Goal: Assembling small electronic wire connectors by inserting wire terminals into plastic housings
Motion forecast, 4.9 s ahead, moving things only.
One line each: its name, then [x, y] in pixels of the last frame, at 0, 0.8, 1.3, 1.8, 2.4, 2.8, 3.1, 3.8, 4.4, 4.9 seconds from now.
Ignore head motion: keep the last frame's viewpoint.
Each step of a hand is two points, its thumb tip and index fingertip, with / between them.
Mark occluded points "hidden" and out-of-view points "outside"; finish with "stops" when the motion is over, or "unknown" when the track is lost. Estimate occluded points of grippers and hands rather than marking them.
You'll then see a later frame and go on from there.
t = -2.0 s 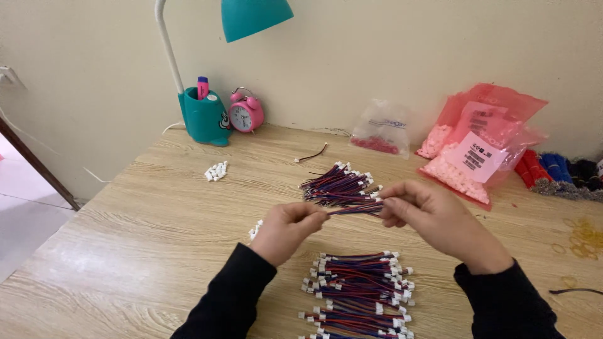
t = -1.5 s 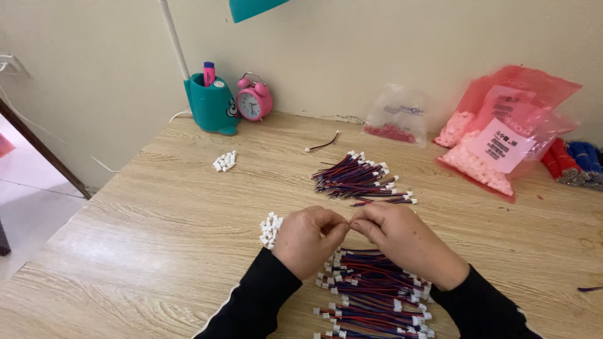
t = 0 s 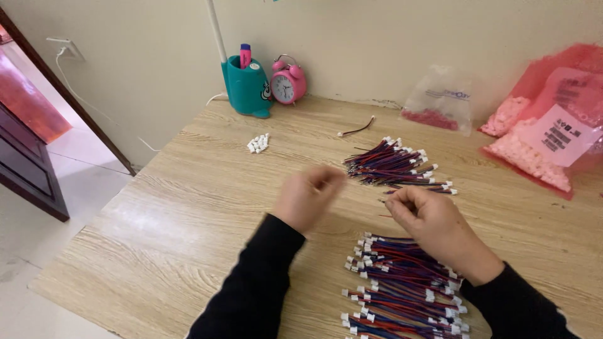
red, blue and black wire set: [387, 203] [386, 209] [382, 214] [392, 206] [390, 208] [388, 210] [389, 212] [388, 213] [385, 211] [385, 210]
left hand: [342, 181]/[346, 173] [327, 195]/[329, 190] [349, 218]/[345, 213] [375, 207]/[372, 197] [370, 205]/[372, 197] [374, 209]/[374, 200] [374, 211]/[375, 201] [376, 212]/[376, 205] [373, 206]/[375, 199] [375, 207]/[378, 202]

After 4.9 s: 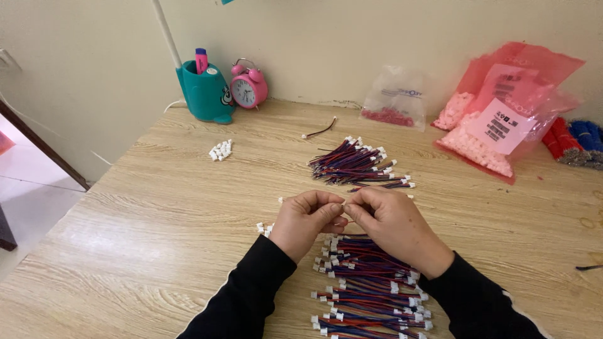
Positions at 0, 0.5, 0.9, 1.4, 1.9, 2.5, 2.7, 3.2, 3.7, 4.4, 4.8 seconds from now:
red, blue and black wire set: [347, 208] [342, 196] [341, 200] [345, 200] [346, 201] [372, 223] [375, 233] [370, 234] [370, 234] [370, 234] hidden
red, blue and black wire set: hidden hidden hidden hidden hidden [380, 189] [380, 189] [373, 188] [364, 179] [359, 190] [347, 208]
small white connector housing: [342, 203] [332, 196] [334, 198] [337, 200] [339, 201] hidden hidden hidden hidden hidden hidden
left hand: [339, 206]/[341, 200] [326, 195]/[331, 192] [330, 198]/[334, 193] [332, 200]/[336, 195] [334, 200]/[338, 196] [348, 220]/[349, 214] [344, 235]/[347, 230] [342, 225]/[345, 220] [325, 192]/[331, 182] [325, 197]/[328, 199] [341, 208]/[344, 210]
right hand: [348, 205]/[347, 211] [340, 215]/[335, 211] [344, 212]/[339, 206] [352, 202]/[354, 205] [349, 202]/[353, 208] [409, 170]/[410, 162] [410, 190]/[408, 183] [396, 194]/[402, 192] [398, 167]/[393, 170] [394, 178]/[388, 178] [351, 207]/[347, 210]

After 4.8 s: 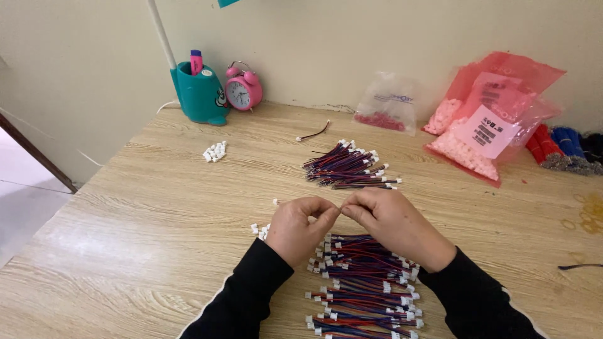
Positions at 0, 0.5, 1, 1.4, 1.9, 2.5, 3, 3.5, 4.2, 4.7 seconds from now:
left hand: [335, 210]/[338, 212] [332, 205]/[331, 202] [331, 206]/[331, 204] [311, 244]/[301, 233] [310, 233]/[305, 229] [338, 215]/[338, 206] [336, 206]/[338, 208] [334, 205]/[336, 205] [331, 209]/[333, 196] [335, 212]/[336, 197]
right hand: [345, 208]/[341, 212] [352, 201]/[345, 205] [344, 204]/[343, 205] [350, 204]/[347, 205] [348, 207]/[347, 210] [347, 209]/[348, 212] [349, 209]/[348, 211] [347, 206]/[347, 211] [352, 211]/[353, 212] [352, 210]/[355, 215]

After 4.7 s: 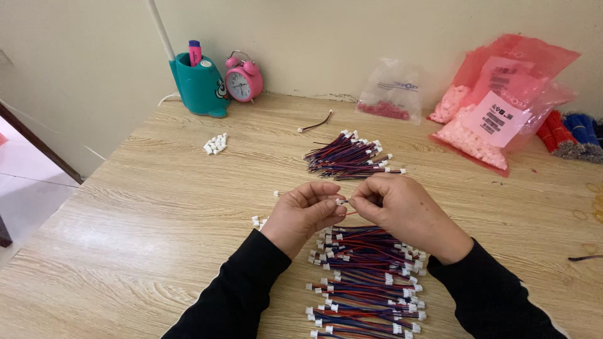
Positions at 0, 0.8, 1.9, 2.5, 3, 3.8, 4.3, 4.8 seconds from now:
red, blue and black wire set: [349, 202] [346, 209] [343, 199] [340, 199] [336, 195] stops
small white connector housing: [339, 202] [339, 208] [338, 197] [336, 196] stops
left hand: [336, 203]/[337, 188] [336, 208]/[336, 191] [337, 196]/[337, 193] [334, 194]/[338, 194] [326, 190]/[326, 182] stops
right hand: [353, 201]/[356, 206] [349, 205]/[355, 209] [347, 199]/[349, 201] [344, 196]/[342, 199] [339, 204]/[337, 204] [344, 194]/[344, 197] [342, 194]/[346, 198] [338, 194]/[342, 201]

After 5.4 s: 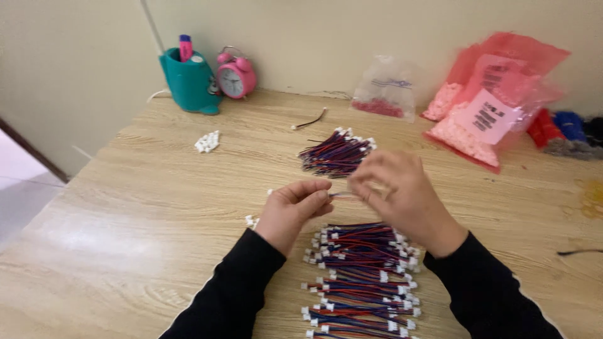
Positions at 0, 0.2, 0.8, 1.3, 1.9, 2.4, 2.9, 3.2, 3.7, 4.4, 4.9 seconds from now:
red, blue and black wire set: [347, 195] [363, 217] [362, 219] [362, 219] hidden hidden hidden hidden hidden hidden hidden
red, blue and black wire set: hidden hidden [360, 169] [350, 169] [343, 198] [352, 189] [341, 200] [340, 204] [338, 196] stops
left hand: [328, 193]/[329, 184] [338, 213]/[341, 206] [356, 229]/[351, 213] [322, 189]/[325, 177] [335, 197]/[340, 198] [324, 199]/[328, 202] [330, 204]/[331, 206] [336, 204]/[339, 206] [329, 194]/[333, 196] [328, 190]/[332, 190] [329, 190]/[332, 188]
right hand: [352, 184]/[352, 182] [391, 168]/[390, 163] [391, 172]/[393, 173] [373, 172]/[373, 165] [344, 200]/[337, 196] [373, 184]/[364, 176] [349, 197]/[344, 188] [342, 205]/[342, 207] [343, 197]/[343, 203] [340, 192]/[342, 202] [342, 197]/[338, 194]

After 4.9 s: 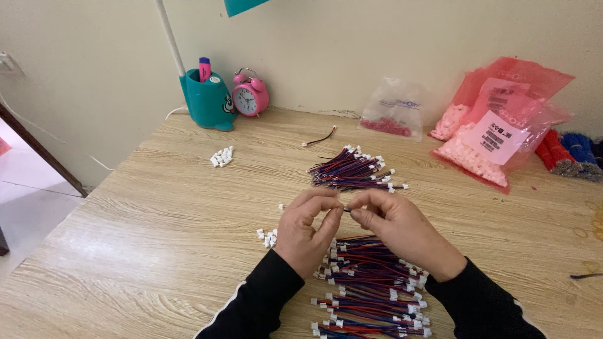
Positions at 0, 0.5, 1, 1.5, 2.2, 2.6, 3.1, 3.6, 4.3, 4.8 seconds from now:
left hand: [340, 206]/[343, 204] [339, 206]/[348, 206] [341, 207]/[345, 206] [338, 211]/[342, 215] [339, 211]/[341, 220] [334, 206]/[342, 208] [341, 211]/[341, 219] [339, 212]/[342, 220] [307, 232]/[306, 218] [278, 210]/[281, 206]
right hand: [352, 213]/[348, 210] [354, 213]/[351, 214] [354, 214]/[353, 215] [353, 213]/[356, 224] stops

